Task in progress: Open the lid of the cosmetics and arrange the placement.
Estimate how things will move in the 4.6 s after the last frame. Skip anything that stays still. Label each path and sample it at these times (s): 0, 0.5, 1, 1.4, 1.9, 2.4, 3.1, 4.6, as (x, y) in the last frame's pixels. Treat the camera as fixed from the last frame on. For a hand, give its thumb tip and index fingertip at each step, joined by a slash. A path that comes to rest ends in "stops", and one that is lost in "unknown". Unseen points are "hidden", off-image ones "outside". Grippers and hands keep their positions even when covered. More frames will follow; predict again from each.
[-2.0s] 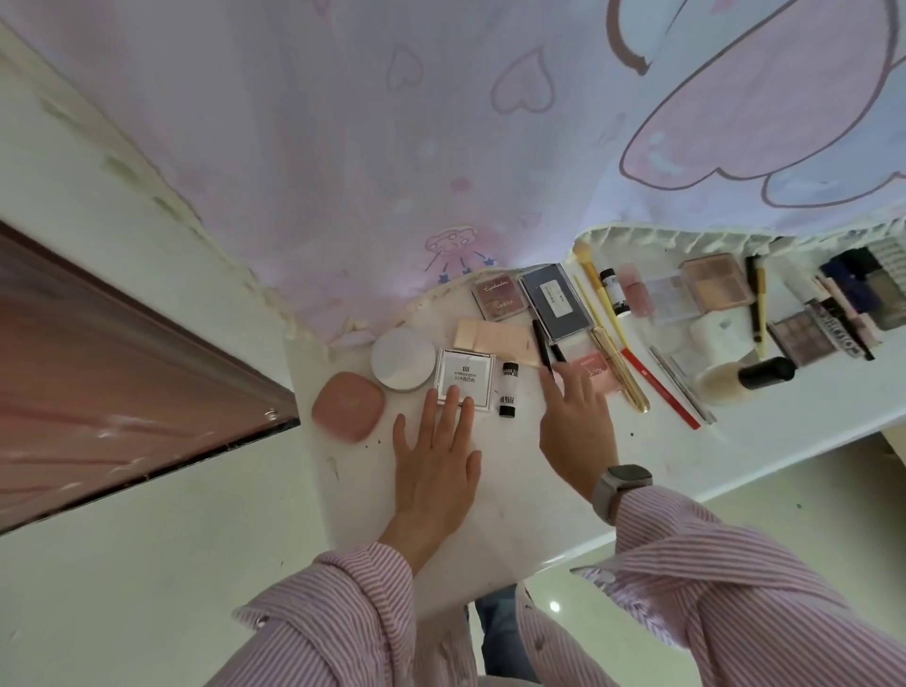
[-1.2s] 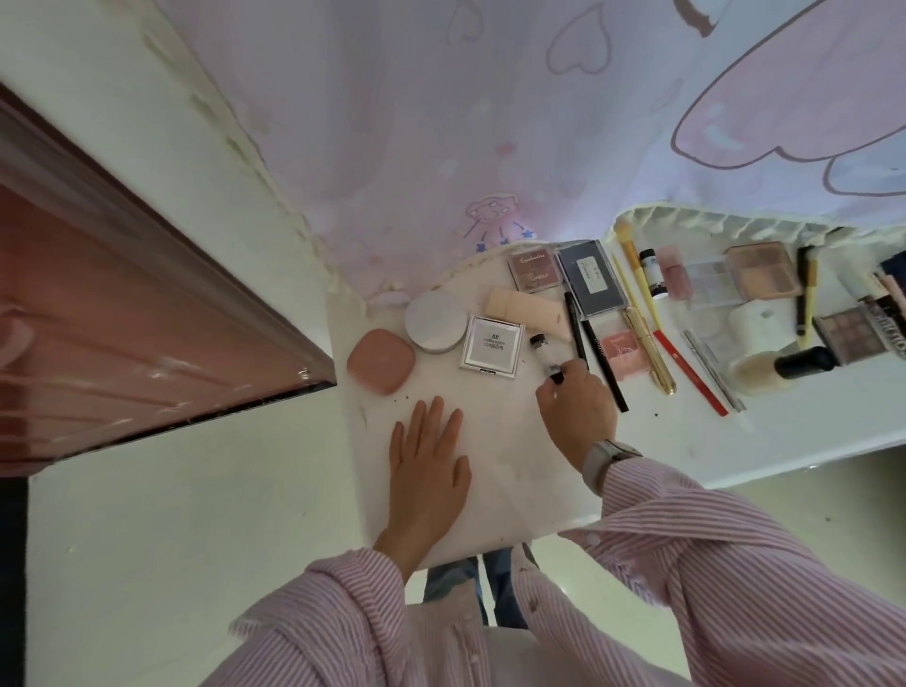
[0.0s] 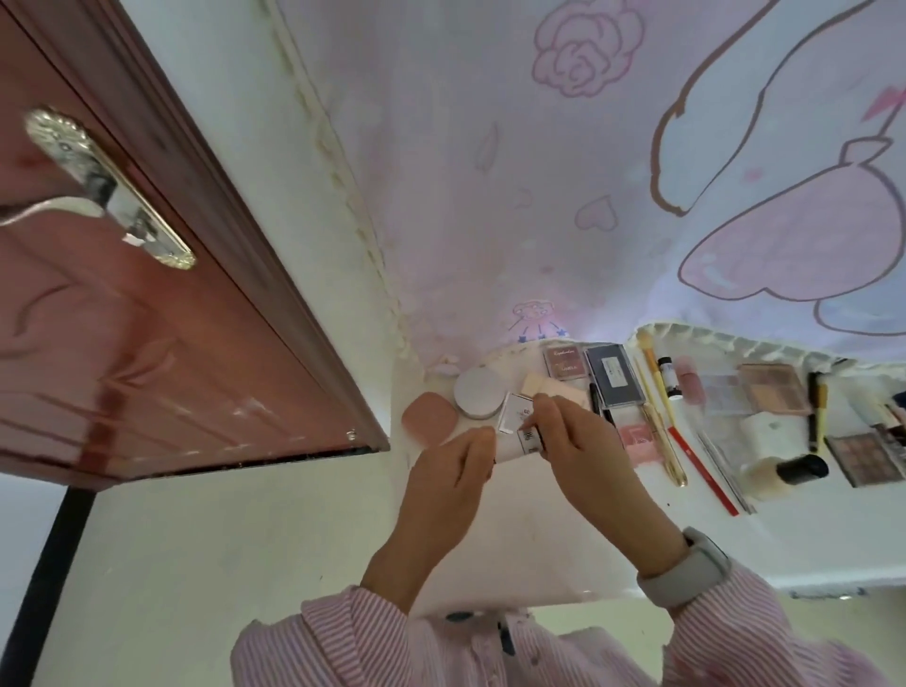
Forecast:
small lip gloss tube: (505, 448) (468, 447) (451, 453) (389, 455) (436, 472) (446, 469) (452, 450) (452, 450)
lip gloss cap with applicator: (531, 439) (504, 430) (506, 427) (528, 437) (484, 462) (477, 463) (467, 450) (467, 450)
pink rounded cushion compact: (429, 418) (429, 418) (429, 418) (429, 418) (429, 418) (429, 418) (429, 418) (458, 268)
left hand: (483, 427)/(482, 473) (442, 431)/(439, 481) (430, 446)/(452, 477) (400, 452)/(408, 443) (446, 471)/(445, 463) (454, 472)/(446, 459) (430, 474)/(418, 452) (495, 307)/(423, 184)
right hand: (530, 397)/(526, 433) (495, 427)/(494, 427) (515, 409)/(514, 417) (528, 446)/(517, 439) (481, 471)/(478, 458) (476, 473)/(477, 464) (484, 479)/(487, 447) (473, 255)/(475, 219)

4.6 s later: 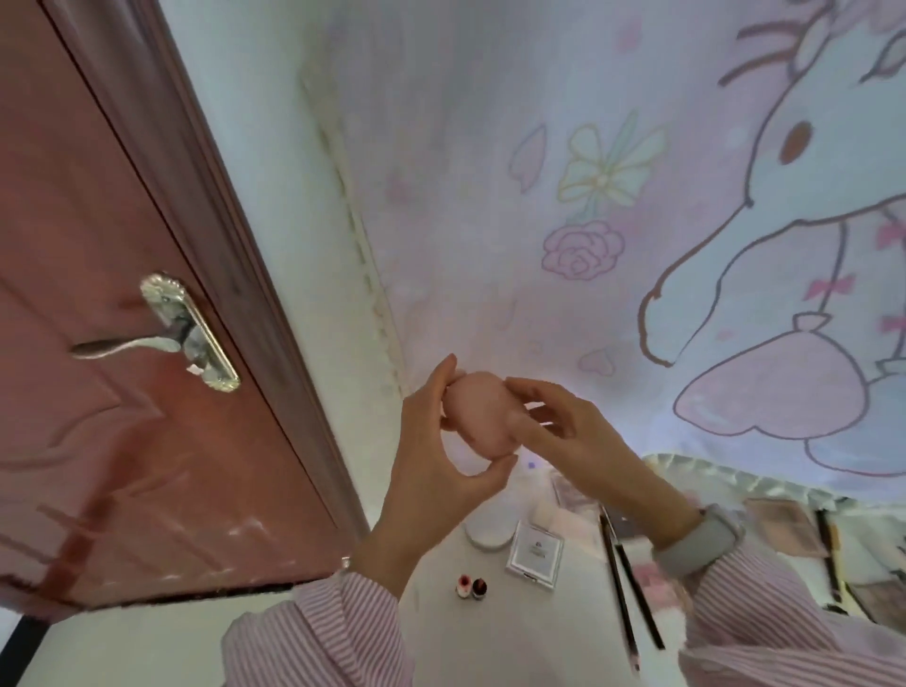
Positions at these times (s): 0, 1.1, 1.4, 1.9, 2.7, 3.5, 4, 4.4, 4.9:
pink rounded cushion compact: (483, 414) (630, 477) (593, 601) (503, 650) (518, 677) (514, 658) (505, 660) stops
round white powder jar: (490, 528) (490, 528) (490, 528) (490, 528) (490, 528) (490, 528) (490, 528) (484, 524) (514, 520)
round translucent jar lid: (490, 521) (490, 521) (490, 521) (490, 521) (490, 521) (490, 521) (490, 521) (485, 519) (522, 522)
left hand: (517, 453)/(460, 352) (651, 525)/(626, 429) (597, 648)/(572, 558) outside/(489, 622) outside/(526, 650) outside/(511, 651) (422, 565)/(428, 536) (434, 569)/(440, 526) (472, 498)/(487, 506)
right hand: (498, 407)/(497, 373) (648, 469)/(646, 502) (612, 575)/(619, 616) (532, 597)/(544, 656) (557, 646)/(557, 641) (564, 634)/(562, 618) (515, 549)/(513, 510) (476, 539)/(479, 483) (504, 528)/(529, 480)

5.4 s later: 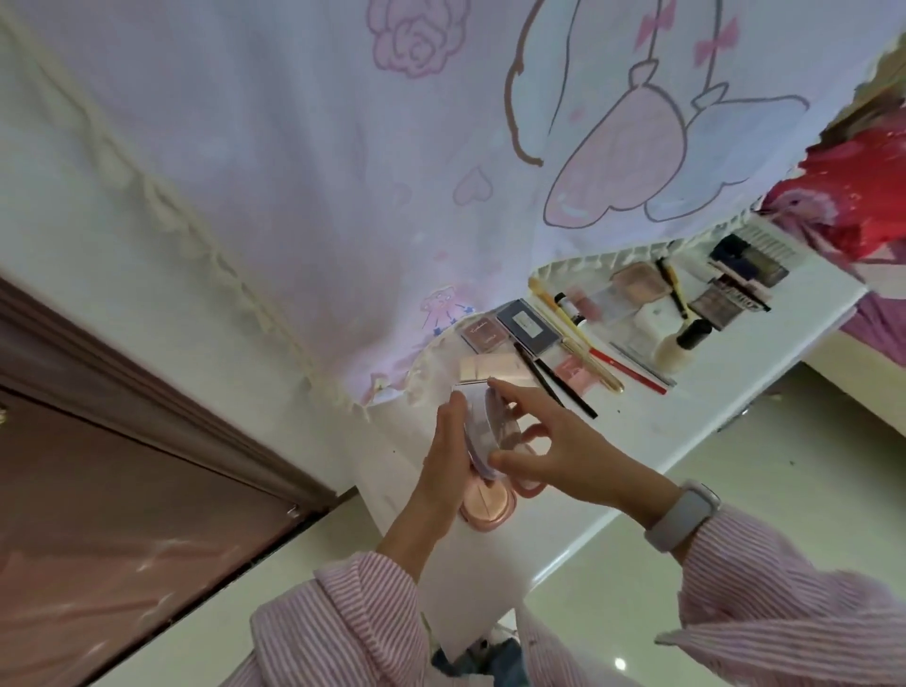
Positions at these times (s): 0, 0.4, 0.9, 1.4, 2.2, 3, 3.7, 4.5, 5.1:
round white powder jar: (480, 431) (507, 442) (498, 444) (469, 437) (394, 441) (376, 446) (382, 432) stops
round translucent jar lid: (495, 426) (528, 440) (516, 444) (486, 433) (445, 392) (419, 409) (426, 402) stops
square silver powder compact: (472, 402) (472, 402) (472, 402) (472, 402) (472, 402) (472, 402) (470, 400) (457, 373) (525, 517)
left hand: (462, 383)/(497, 394) (485, 389)/(516, 394) (498, 402)/(495, 412) (466, 401)/(470, 411) (371, 402)/(403, 414) (336, 419)/(334, 416) (364, 428)/(368, 412) (443, 416)/(433, 373) (515, 482)/(521, 470)
right hand: (483, 455)/(482, 377) (517, 491)/(511, 374) (504, 437)/(501, 386) (484, 466)/(470, 384) (437, 422)/(423, 356) (436, 387)/(438, 402) (447, 411)/(499, 387) (473, 369)/(449, 363) (516, 520)/(499, 520)

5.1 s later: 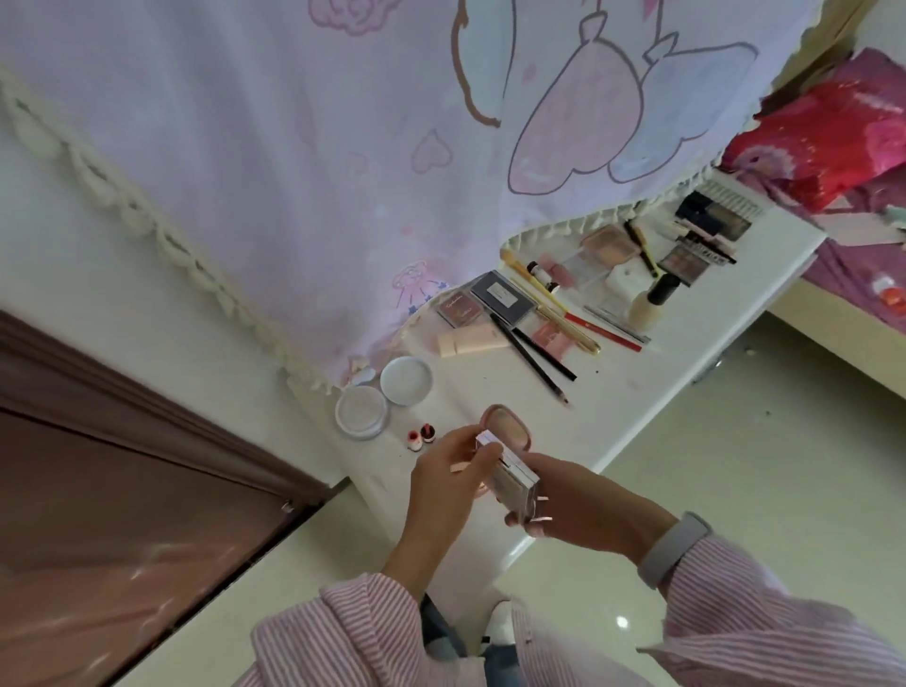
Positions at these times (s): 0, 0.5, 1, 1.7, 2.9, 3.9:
square silver powder compact: (508, 475) (575, 527) (511, 540) (440, 552) (464, 541) (459, 486)
left hand: (496, 443)/(501, 430) (529, 461)/(535, 461) (501, 491)/(488, 481) (450, 511)/(449, 495) (463, 582)/(464, 534) (454, 549)/(461, 498)
right hand: (501, 479)/(484, 482) (544, 498)/(521, 511) (504, 529)/(501, 518) (454, 547)/(454, 541) (490, 517)/(509, 540) (486, 465)/(484, 467)

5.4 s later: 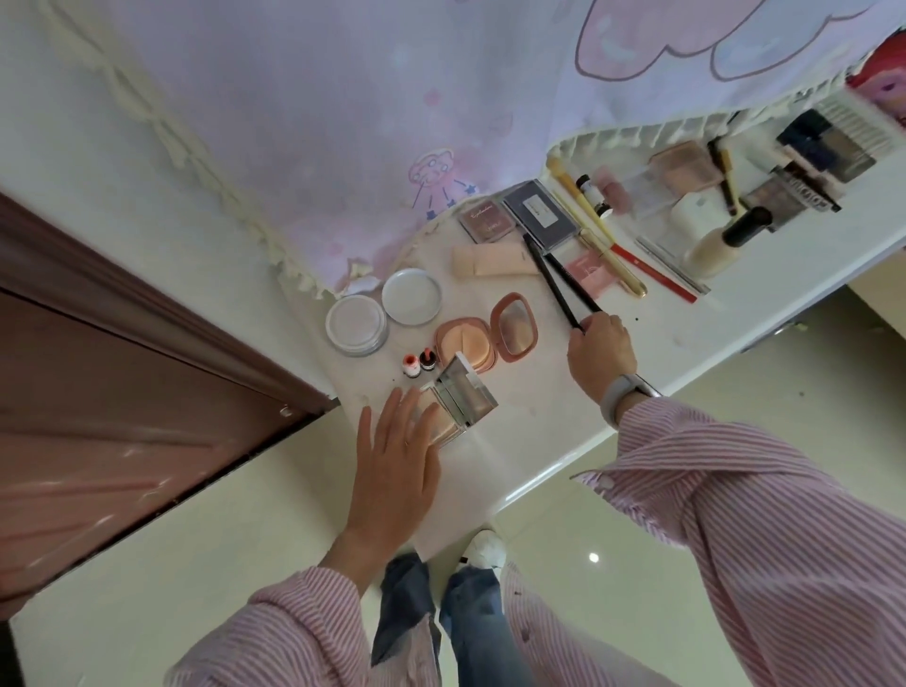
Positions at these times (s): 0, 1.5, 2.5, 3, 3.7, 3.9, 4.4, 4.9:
long black makeup pencil: (553, 285) (459, 509) (460, 471) (463, 459) stops
left hand: (427, 439)/(430, 405) (455, 509)/(445, 489) (441, 498)/(443, 475) (442, 466)/(436, 463) (439, 466)/(426, 454) (438, 479)/(428, 459) (439, 384)/(443, 361) (508, 340)/(500, 325)
right hand: (582, 328)/(583, 328) (499, 492)/(494, 479) (577, 459)/(552, 420) (554, 418)/(538, 389) (553, 426)/(531, 394) (555, 434)/(535, 405) (598, 369)/(594, 347) (606, 311)/(615, 317)

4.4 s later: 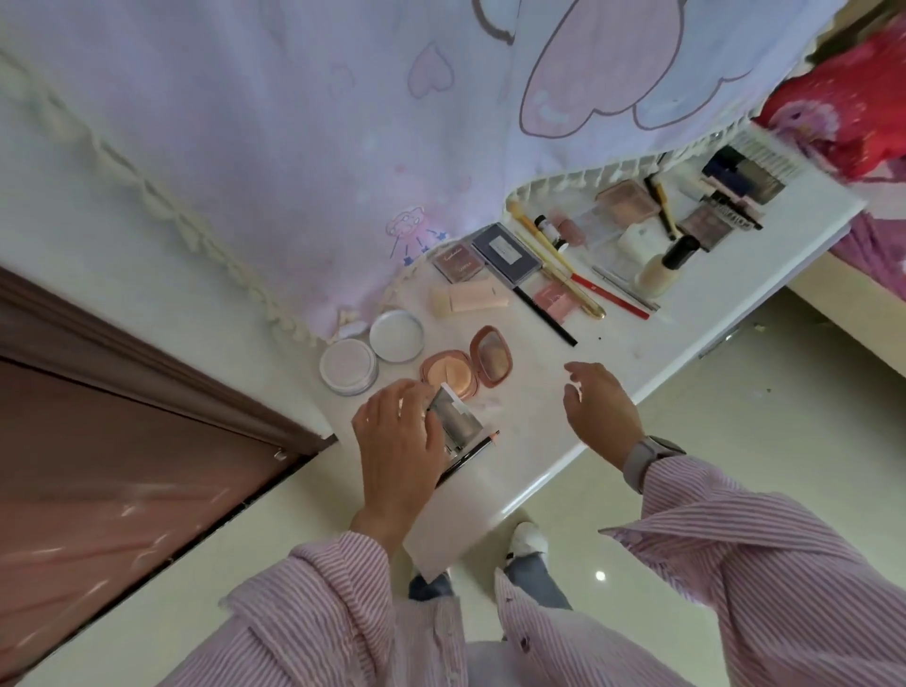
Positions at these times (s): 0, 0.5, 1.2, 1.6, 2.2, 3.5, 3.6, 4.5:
black eyeliner pen: (545, 316) (556, 318) (627, 362) (634, 382) (687, 366) (561, 392) (564, 414) (549, 440)
short black eyeliner cap: hidden hidden hidden hidden hidden (693, 342) (662, 352) (530, 411)
left hand: (429, 414)/(431, 393) (485, 370)/(477, 357) (618, 364)/(600, 372) (622, 389)/(612, 385) (686, 358)/(680, 351) (563, 402)/(569, 384) (565, 410)/(570, 396) (531, 439)/(524, 448)
right hand: (569, 387)/(564, 367) (572, 334)/(581, 339) (647, 334)/(652, 350) (656, 349)/(652, 374) (729, 347)/(712, 350) (712, 340)/(699, 343) (678, 364)/(658, 356) (542, 400)/(534, 403)

